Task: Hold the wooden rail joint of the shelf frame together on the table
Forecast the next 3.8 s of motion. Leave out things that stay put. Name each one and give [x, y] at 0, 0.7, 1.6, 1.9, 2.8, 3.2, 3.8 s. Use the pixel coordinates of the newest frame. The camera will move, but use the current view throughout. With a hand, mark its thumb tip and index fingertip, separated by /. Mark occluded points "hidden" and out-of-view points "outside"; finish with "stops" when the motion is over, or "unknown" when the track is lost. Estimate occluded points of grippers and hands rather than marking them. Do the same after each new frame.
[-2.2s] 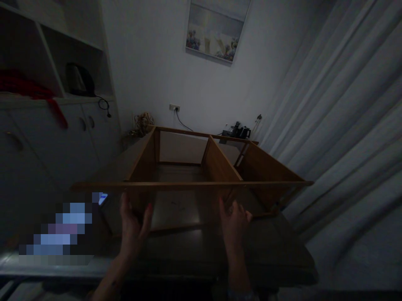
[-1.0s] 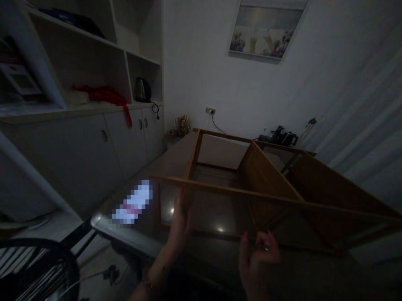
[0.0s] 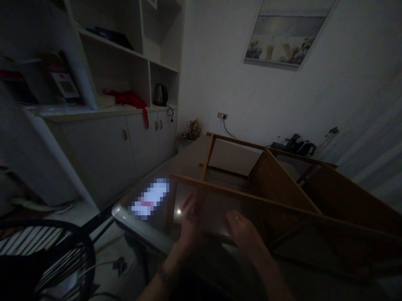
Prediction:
left hand: [199, 208]/[195, 202] [205, 208]/[213, 204] [200, 209]/[209, 201] [199, 210]/[209, 201] [206, 211]/[209, 205] [205, 210]/[209, 210] [206, 212]/[208, 213]
right hand: [224, 218]/[223, 223] [222, 206]/[219, 211] [204, 208]/[206, 205] [221, 206]/[220, 201] [221, 208]/[216, 213] [213, 213]/[209, 213] [213, 216]/[208, 214]

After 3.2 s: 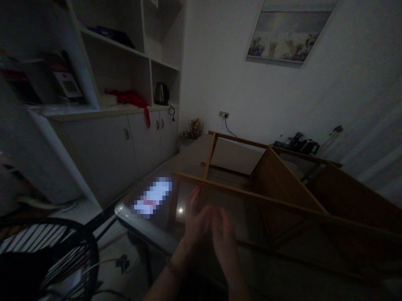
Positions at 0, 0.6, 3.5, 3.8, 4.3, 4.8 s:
left hand: [208, 209]/[211, 208] [208, 211]/[211, 211] [195, 194]/[197, 189] [200, 185]/[208, 176] [200, 190]/[206, 177] [201, 184]/[206, 177]
right hand: [215, 212]/[211, 212] [215, 215]/[210, 212] [202, 186]/[212, 183] [203, 185]/[211, 185] [202, 181]/[210, 185] [204, 186]/[210, 185]

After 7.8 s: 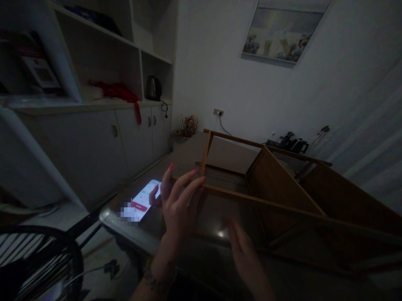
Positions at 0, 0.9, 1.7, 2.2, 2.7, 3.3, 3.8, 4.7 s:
small metal hex key: hidden [199, 198] [200, 207] [200, 212] hidden hidden hidden hidden
right hand: [229, 225]/[222, 223] [204, 215]/[194, 207] [193, 209]/[188, 203] [195, 208]/[189, 202] [192, 203]/[190, 202] [193, 203]/[190, 201] [195, 206]/[192, 200] [199, 217]/[182, 207]

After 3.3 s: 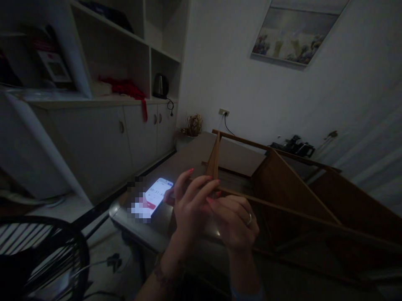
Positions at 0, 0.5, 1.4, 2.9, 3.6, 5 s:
right hand: [210, 205]/[208, 203] [212, 209]/[209, 202] [217, 221]/[200, 209] [209, 210]/[200, 200] [217, 218]/[212, 209] [216, 215]/[209, 211]

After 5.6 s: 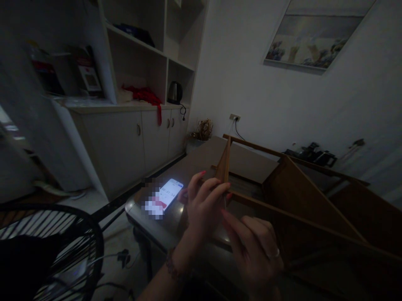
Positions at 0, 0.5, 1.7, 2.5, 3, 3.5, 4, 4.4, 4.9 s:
right hand: [230, 222]/[223, 214] [218, 221]/[208, 212] [232, 219]/[224, 207] [222, 226]/[218, 205] [212, 219]/[214, 216] [231, 216]/[223, 198] [225, 225]/[213, 209] [223, 227]/[212, 212] [213, 209]/[211, 208]

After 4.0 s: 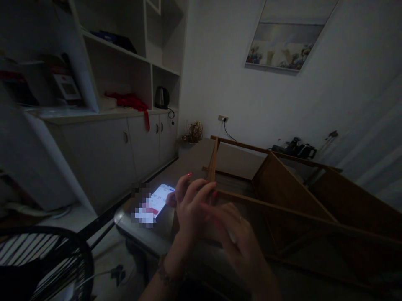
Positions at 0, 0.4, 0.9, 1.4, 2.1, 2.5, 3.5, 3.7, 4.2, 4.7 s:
right hand: [212, 223]/[200, 209] [211, 225]/[199, 211] [199, 208]/[198, 207] [207, 208]/[199, 203] [207, 219]/[197, 206] [210, 226]/[198, 207] [213, 216]/[207, 199] [210, 220]/[208, 201] [212, 221]/[203, 206] [202, 219]/[202, 214]

